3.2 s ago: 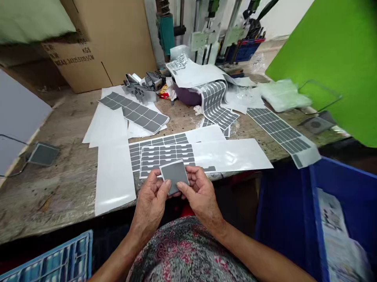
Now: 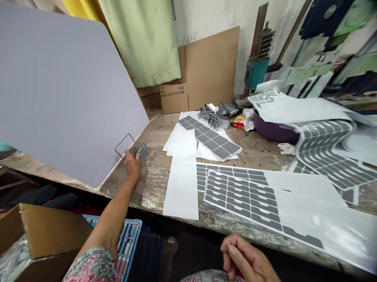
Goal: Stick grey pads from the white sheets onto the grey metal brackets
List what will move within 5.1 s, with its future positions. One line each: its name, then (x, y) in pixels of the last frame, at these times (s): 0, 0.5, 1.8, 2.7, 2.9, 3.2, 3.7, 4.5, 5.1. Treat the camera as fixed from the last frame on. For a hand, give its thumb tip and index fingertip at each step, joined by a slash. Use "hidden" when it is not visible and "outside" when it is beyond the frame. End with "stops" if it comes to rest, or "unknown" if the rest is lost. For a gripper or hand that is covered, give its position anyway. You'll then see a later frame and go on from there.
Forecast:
notched grey pad: (303, 237) (303, 237) (303, 237) (312, 237) (309, 236) (311, 237) (315, 240) (311, 244) (347, 234)
left hand: (138, 155)/(131, 150) (185, 168)/(186, 163) (313, 244)/(315, 221) (309, 239)/(314, 219) (310, 240)/(313, 219) (310, 240)/(312, 220) (312, 241)/(313, 233) (318, 257)/(315, 225) (223, 125)/(220, 123)
right hand: (224, 238)/(221, 253) (275, 253)/(266, 259) (331, 243)/(323, 241) (331, 245)/(326, 242) (330, 245)/(324, 242) (329, 245)/(322, 241) (335, 249)/(324, 242) (336, 254)/(324, 256) outside

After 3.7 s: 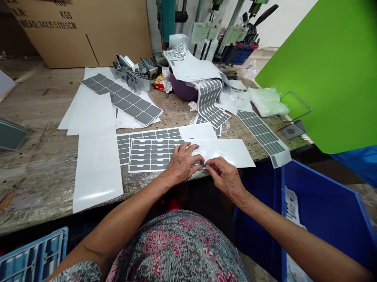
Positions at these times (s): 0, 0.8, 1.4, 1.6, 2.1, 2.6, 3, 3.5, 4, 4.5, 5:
grey metal bracket: hidden hidden hidden hidden (141, 70) (168, 106) (177, 162) (180, 203) (180, 195) (186, 195) (185, 196)
notched grey pad: (203, 165) (200, 169) (213, 157) (215, 161) (215, 162) (215, 163) (197, 183) (193, 236) (203, 183) (186, 183) (184, 183)
left hand: (201, 167)/(202, 162) (203, 175)/(203, 157) (140, 86)/(137, 84) (140, 82)/(142, 77) (145, 81)/(148, 81) (162, 109)/(162, 109) (163, 159)/(169, 156) (189, 188)/(186, 184) (180, 177)/(181, 175) (190, 186)/(191, 178) (184, 182)/(187, 178)
right hand: (210, 166)/(206, 165) (208, 170)/(204, 173) (225, 143)/(224, 149) (225, 145)/(224, 151) unknown

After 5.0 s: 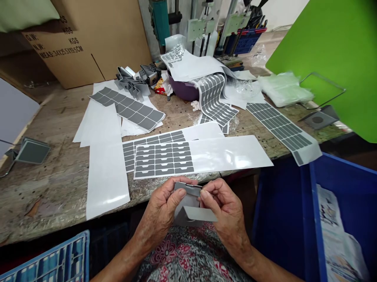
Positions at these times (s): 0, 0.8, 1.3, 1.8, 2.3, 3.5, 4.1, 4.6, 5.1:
grey metal bracket: (188, 204) (186, 204) (185, 203) (186, 203) (187, 205) (182, 207) (184, 213) (191, 223) (185, 214)
left hand: (185, 189)/(191, 184) (184, 186)/(189, 184) (182, 182)/(189, 184) (183, 182)/(189, 184) (183, 185)/(190, 182) (178, 183)/(185, 185) (184, 192)/(189, 189) (195, 210)/(198, 209) (186, 204)/(194, 200)
right hand: (201, 188)/(205, 197) (200, 189)/(202, 197) (198, 188)/(200, 196) (202, 193)/(200, 196) (201, 191)/(201, 197) (201, 188)/(200, 185) (192, 195)/(199, 206) (183, 196)/(190, 198) (187, 196)/(188, 195)

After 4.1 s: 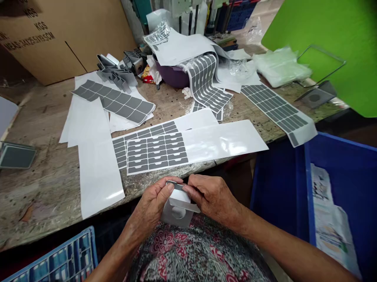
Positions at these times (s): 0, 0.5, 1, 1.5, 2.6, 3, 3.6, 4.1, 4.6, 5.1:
grey metal bracket: (178, 204) (185, 214) (179, 206) (156, 184) (166, 120) (167, 123) (166, 125) (166, 124) (170, 118) (165, 112)
rectangular grey pad: hidden hidden hidden hidden hidden (198, 133) (190, 132) (190, 132) (187, 132) (187, 133)
left hand: (176, 185)/(182, 181) (188, 201)/(192, 200) (180, 196)/(187, 192) (144, 175)/(143, 159) (166, 114)/(166, 116) (165, 119)/(165, 120) (164, 120)/(166, 121) (164, 120)/(166, 122) (167, 114)/(168, 116) (162, 109)/(164, 112)
right hand: (185, 187)/(193, 196) (176, 189)/(183, 190) (181, 188)/(181, 187) (183, 190)/(178, 200) (198, 127)/(196, 130) (194, 132)/(196, 132) (192, 132)/(191, 132) (193, 133)/(190, 133) (191, 131)/(190, 134) (195, 130)/(190, 130)

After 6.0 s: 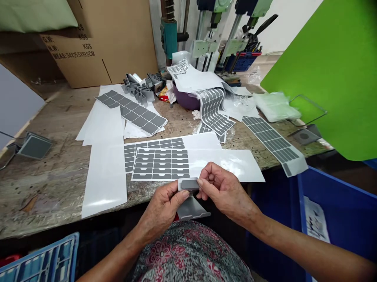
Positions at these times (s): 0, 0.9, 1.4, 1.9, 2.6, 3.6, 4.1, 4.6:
grey metal bracket: (190, 200) (189, 200) (189, 199) (188, 201) (183, 200) (177, 205) (171, 201) (163, 192)
rectangular grey pad: (190, 185) (188, 184) (188, 184) (186, 186) (184, 187) (173, 191) (171, 188) hidden
left hand: (190, 190)/(198, 187) (189, 190)/(197, 190) (188, 190)/(196, 190) (188, 193)/(195, 190) (180, 184)/(179, 199) (185, 189)/(177, 197) (168, 177)/(169, 194) (160, 173)/(161, 174)
right hand: (197, 180)/(202, 182) (196, 180)/(200, 184) (195, 180)/(199, 184) (195, 183)/(199, 186) (192, 183)/(194, 187) (189, 185)/(186, 194) (186, 185)/(183, 193) (170, 191)/(168, 186)

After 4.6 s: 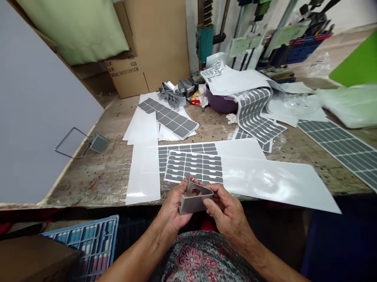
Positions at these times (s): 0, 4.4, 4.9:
empty white backing sheet: (144, 161) (141, 134) (150, 130)
left hand: (192, 177)/(192, 178) (134, 102)/(132, 103) (142, 105)/(138, 104)

